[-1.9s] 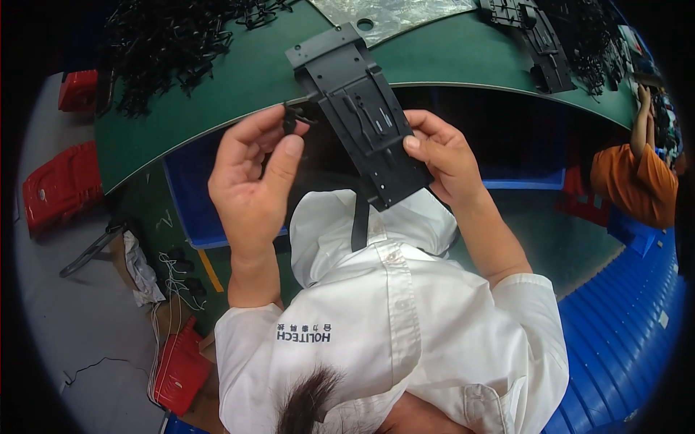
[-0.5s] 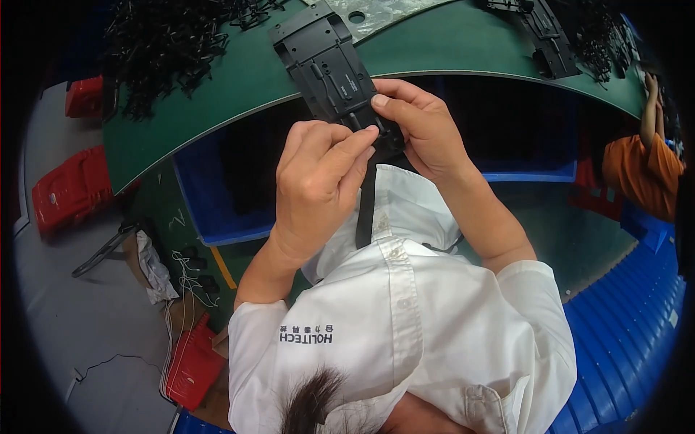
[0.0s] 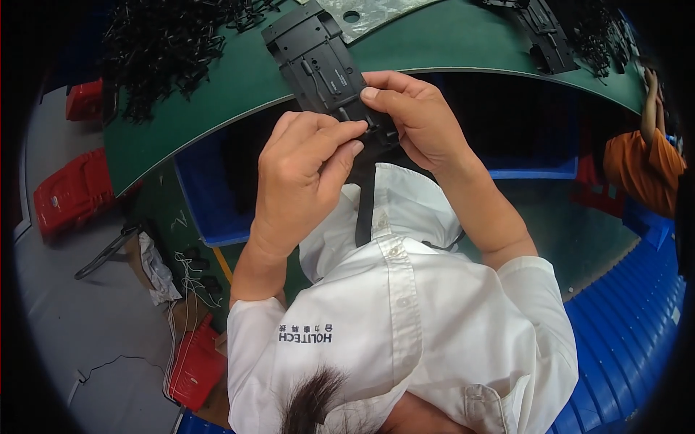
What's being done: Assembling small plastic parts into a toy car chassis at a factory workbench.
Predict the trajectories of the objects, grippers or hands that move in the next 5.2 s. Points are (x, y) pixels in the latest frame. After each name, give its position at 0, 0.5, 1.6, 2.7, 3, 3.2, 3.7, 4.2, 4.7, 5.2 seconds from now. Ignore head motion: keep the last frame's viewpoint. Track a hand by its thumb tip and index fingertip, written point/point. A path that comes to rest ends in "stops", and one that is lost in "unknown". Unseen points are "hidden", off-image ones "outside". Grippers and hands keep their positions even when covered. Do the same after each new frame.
black plastic toy car chassis: (329, 79) (319, 89) (317, 91) (318, 72) (315, 70) (316, 69) (314, 67) (320, 67) (322, 64) (313, 62)
small black plastic axle part: (366, 126) (280, 107) (307, 112) (344, 128) (347, 128) (351, 129) (354, 130) (351, 119) (358, 117) (356, 100)
left hand: (350, 147)/(357, 128) (267, 127)/(272, 105) (293, 131)/(295, 108) (328, 149)/(332, 126) (331, 146)/(338, 124) (335, 147)/(342, 125) (334, 143)/(345, 126) (335, 135)/(341, 114) (346, 139)/(348, 110) (360, 122)/(345, 96)
right hand: (369, 92)/(354, 83) (358, 90)/(339, 80) (354, 90)/(335, 82) (359, 86)/(341, 72) (357, 91)/(340, 73) (358, 91)/(343, 72) (358, 93)/(346, 72) (359, 82)/(342, 67) (356, 77)/(340, 64) (346, 67)/(335, 59)

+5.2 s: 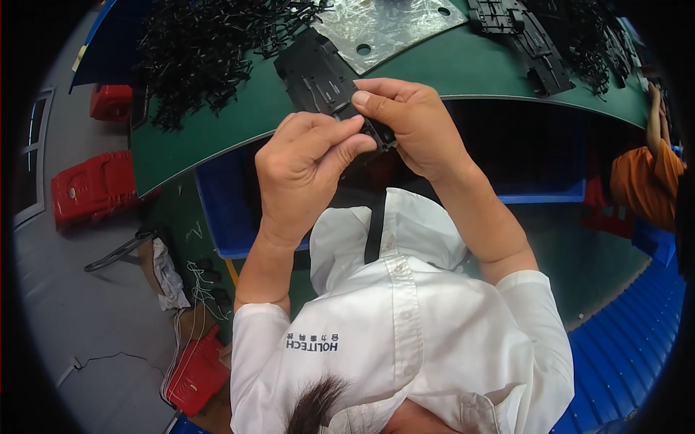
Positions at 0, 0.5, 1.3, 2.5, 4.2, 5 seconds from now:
black plastic toy car chassis: (330, 92) (324, 79) (348, 145) (376, 204) (415, 157) (424, 87)
left hand: (369, 146)/(357, 123) (345, 139)/(381, 102) (365, 152)/(353, 108) (380, 171)/(354, 146) (359, 74)/(383, 87) (374, 2)/(394, 16)
right hand: (359, 97)/(350, 89) (369, 68)/(352, 72) (397, 181)/(380, 97) (406, 141)/(384, 133) (443, 71)/(411, 86) (456, 13)/(433, 24)

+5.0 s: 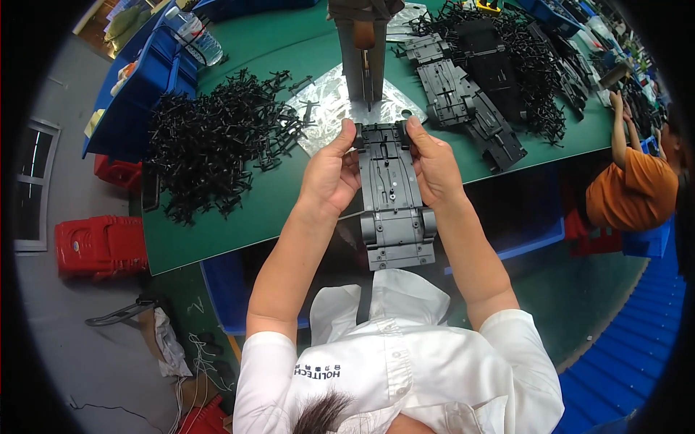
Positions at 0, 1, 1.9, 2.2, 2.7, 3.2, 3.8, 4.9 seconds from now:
black plastic toy car chassis: (392, 191) (396, 174) (399, 171) (398, 170) (395, 168) (393, 166) (386, 165) (380, 153)
left hand: (346, 119)/(364, 127) (349, 105)/(368, 116) (353, 102)/(368, 113) (354, 102)/(368, 112) (354, 102)/(366, 112) (353, 100)/(364, 109) (350, 97)/(368, 111) (348, 92)/(364, 110)
right hand: (413, 117)/(396, 130) (415, 102)/(402, 117) (415, 100)/(402, 114) (416, 100)/(403, 114) (414, 98)/(401, 113) (413, 95)/(403, 113) (412, 93)/(399, 112) (409, 90)/(398, 108)

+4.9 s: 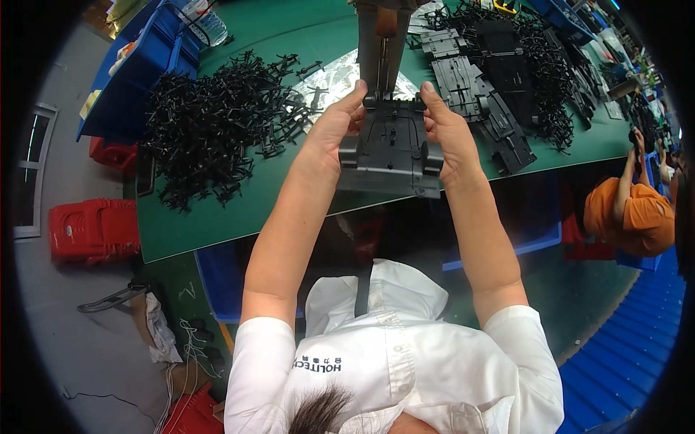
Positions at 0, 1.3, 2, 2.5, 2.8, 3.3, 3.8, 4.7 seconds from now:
black plastic toy car chassis: (391, 146) (380, 222) (381, 218) (389, 194) (385, 184) (382, 172) (379, 169) (381, 164)
left hand: (362, 81)/(377, 101) (346, 155)/(363, 160) (342, 151)/(363, 155) (339, 116)/(355, 127) (341, 102)/(354, 114) (339, 92)/(352, 105) (342, 92)/(347, 101) (343, 85)/(349, 94)
right hand: (426, 85)/(412, 102) (416, 151)/(391, 159) (412, 142)/(388, 153) (411, 116)/(387, 124) (409, 107)/(388, 112) (410, 98)/(381, 109) (410, 97)/(380, 106) (411, 93)/(380, 103)

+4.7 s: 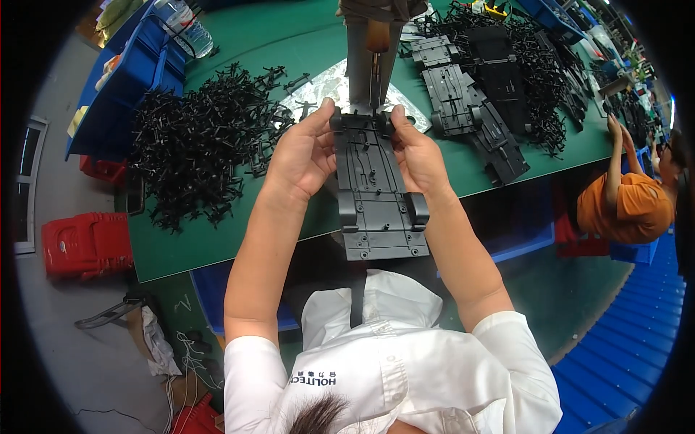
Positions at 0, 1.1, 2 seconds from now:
black plastic toy car chassis: (372, 180) (367, 161) (373, 159)

